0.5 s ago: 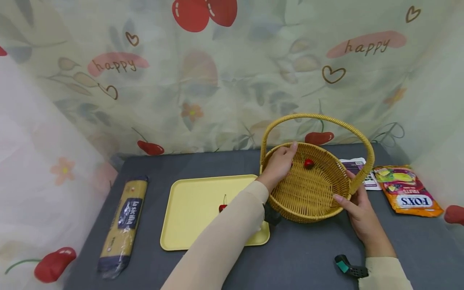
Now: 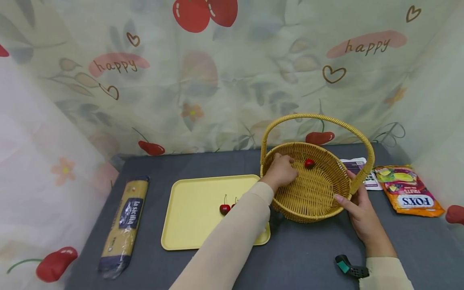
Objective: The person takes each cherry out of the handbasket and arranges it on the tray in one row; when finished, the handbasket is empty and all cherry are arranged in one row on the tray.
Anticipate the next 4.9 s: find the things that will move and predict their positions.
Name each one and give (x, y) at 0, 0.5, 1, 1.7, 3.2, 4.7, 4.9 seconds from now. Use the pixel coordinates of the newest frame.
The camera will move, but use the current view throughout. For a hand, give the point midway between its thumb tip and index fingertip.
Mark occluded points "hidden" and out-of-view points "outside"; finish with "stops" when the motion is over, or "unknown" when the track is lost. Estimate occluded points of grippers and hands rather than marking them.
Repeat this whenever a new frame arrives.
red cherry: hidden (298, 174) (304, 165) (296, 165) (227, 189) (213, 209) (214, 209)
left hand: (293, 165) (299, 180) (304, 165) (299, 164) (231, 187) (218, 207) (218, 207)

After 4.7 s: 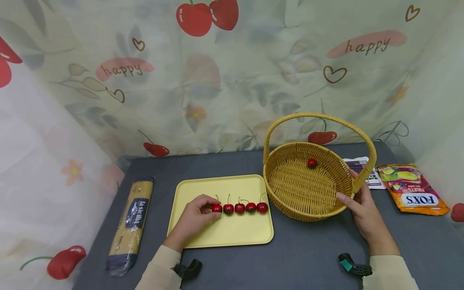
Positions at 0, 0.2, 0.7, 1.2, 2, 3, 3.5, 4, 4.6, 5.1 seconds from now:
left hand: (221, 206) (222, 207) (216, 197) (209, 186) (246, 167) (303, 148) (308, 153) (319, 163) (312, 176) (316, 163)

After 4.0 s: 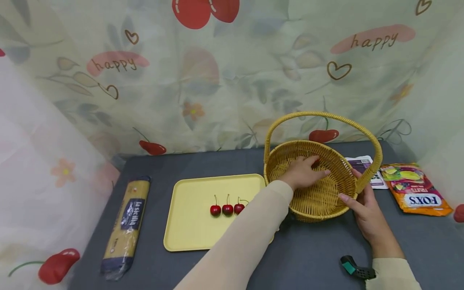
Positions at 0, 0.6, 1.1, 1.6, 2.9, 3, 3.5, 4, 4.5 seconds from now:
red cherry: (314, 166) (315, 170) (317, 162) (312, 160) (228, 191) (221, 192) (202, 202) (204, 208) (204, 210)
left hand: (320, 162) (313, 175) (318, 163) (314, 160) (234, 189) (227, 189) (206, 197) (209, 203) (209, 205)

